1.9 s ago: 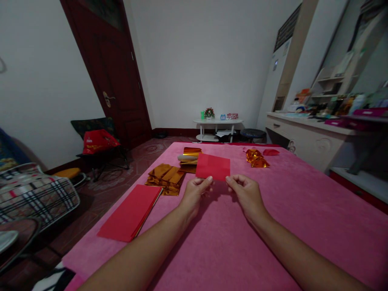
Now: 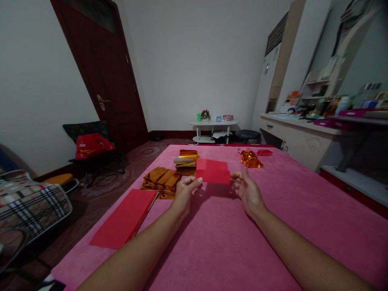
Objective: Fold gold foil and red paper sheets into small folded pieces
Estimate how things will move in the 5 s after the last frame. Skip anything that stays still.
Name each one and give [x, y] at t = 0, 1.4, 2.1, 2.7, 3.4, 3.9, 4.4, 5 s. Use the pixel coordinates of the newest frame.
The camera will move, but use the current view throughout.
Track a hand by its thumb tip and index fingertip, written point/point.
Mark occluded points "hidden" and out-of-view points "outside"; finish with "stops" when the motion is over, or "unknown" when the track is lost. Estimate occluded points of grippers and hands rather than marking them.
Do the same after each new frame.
red paper sheet: [213, 171] [213, 181] [210, 184] [222, 197] [220, 198] [218, 189] [216, 197] [214, 200]
left hand: [202, 178]/[200, 185] [202, 180]/[199, 174] [203, 180]/[206, 183] [217, 196]/[219, 198] [211, 185]/[209, 189] [209, 188]/[209, 180] [211, 186]/[210, 187] [212, 191]/[211, 184]
right hand: [243, 169]/[235, 179] [220, 187]/[219, 180] [211, 195]/[211, 196] [223, 177]/[224, 176] [222, 184]/[226, 189] [226, 185]/[226, 183] [218, 182]/[220, 190] [219, 186]/[221, 194]

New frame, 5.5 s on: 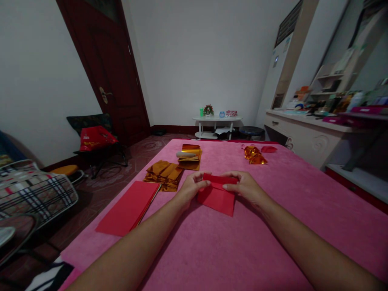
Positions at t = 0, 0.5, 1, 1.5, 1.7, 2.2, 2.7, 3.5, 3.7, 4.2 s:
red paper sheet: [217, 194] [217, 194] [219, 196] [214, 191] [216, 189] [216, 190] [216, 189] [217, 189] [216, 189] [215, 181]
left hand: [212, 184]/[212, 175] [208, 189]/[207, 176] [207, 193]/[215, 197] [197, 203]/[213, 192] [208, 199]/[210, 195] [212, 189]/[202, 195] [211, 195]/[204, 182] [212, 196]/[205, 178] [212, 196]/[205, 178] [210, 183]/[205, 173]
right hand: [223, 186]/[221, 178] [224, 185]/[222, 178] [237, 197]/[227, 190] [229, 198]/[228, 201] [227, 191]/[230, 197] [230, 191]/[233, 196] [228, 192]/[231, 194] [228, 192]/[229, 192] [227, 192]/[229, 191] [225, 181]/[230, 181]

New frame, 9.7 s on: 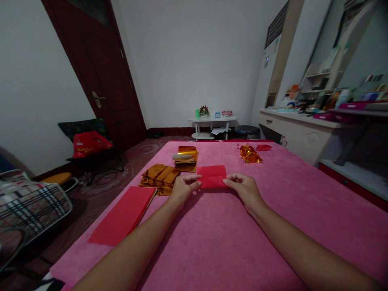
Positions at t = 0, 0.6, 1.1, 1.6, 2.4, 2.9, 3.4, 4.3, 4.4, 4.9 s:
red paper sheet: [212, 177] [212, 178] [212, 179] [213, 179] [212, 183] [214, 185] [214, 186] [213, 186] [215, 186] [211, 185]
left hand: [203, 182]/[203, 178] [204, 182]/[203, 185] [202, 183]/[202, 185] [203, 184]/[200, 185] [201, 190]/[204, 181] [205, 189]/[209, 185] [210, 194]/[212, 194] [206, 190]/[212, 188] [213, 189]/[209, 188] [205, 195]/[206, 189]
right hand: [224, 180]/[227, 181] [224, 181]/[227, 183] [225, 181]/[227, 184] [226, 181]/[228, 183] [223, 186]/[227, 181] [226, 188]/[225, 181] [225, 188]/[219, 188] [219, 190]/[221, 187] [225, 191]/[222, 186] [219, 189]/[221, 186]

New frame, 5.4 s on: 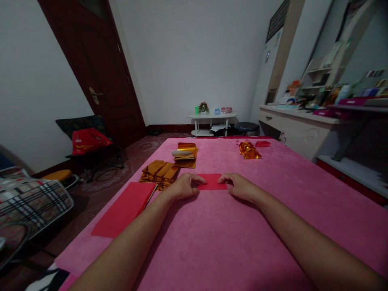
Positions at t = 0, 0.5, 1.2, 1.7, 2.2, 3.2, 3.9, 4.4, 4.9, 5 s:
red paper sheet: [212, 181] [214, 180] [211, 178] [214, 180] [216, 189] [218, 179] [208, 182] [205, 178] [212, 165] [210, 167]
left hand: [197, 192]/[207, 184] [205, 186]/[211, 183] [209, 179]/[206, 181] [209, 175]/[209, 176] [216, 177]/[211, 183] [206, 165]/[203, 177] [201, 165]/[195, 177] [200, 164]/[199, 176] [201, 167]/[205, 168] [204, 170]/[206, 169]
right hand: [232, 190]/[219, 184] [225, 189]/[219, 183] [219, 177]/[220, 181] [220, 174]/[222, 175] [216, 185]/[219, 186] [222, 174]/[227, 175] [224, 175]/[233, 184] [221, 173]/[212, 170] [220, 170]/[221, 174] [218, 173]/[218, 176]

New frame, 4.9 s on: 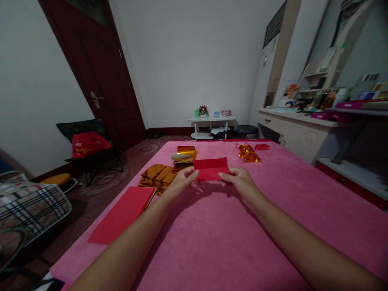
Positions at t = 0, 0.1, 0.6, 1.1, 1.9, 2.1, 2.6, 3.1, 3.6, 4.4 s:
red paper sheet: [211, 169] [209, 171] [207, 181] [211, 193] [214, 192] [215, 192] stops
left hand: [200, 171]/[204, 173] [203, 174]/[205, 173] [203, 176]/[202, 178] [207, 185]/[204, 175] [213, 212]/[214, 202] [211, 208]/[215, 202] [213, 203]/[216, 204] [215, 202]/[215, 202] [215, 201]/[215, 201] [216, 198]/[212, 198]
right hand: [219, 174]/[221, 178] [217, 177]/[218, 180] [215, 183]/[216, 188] [212, 196]/[208, 183] [221, 199]/[222, 198] [223, 204]/[222, 201] [225, 206]/[222, 204] stops

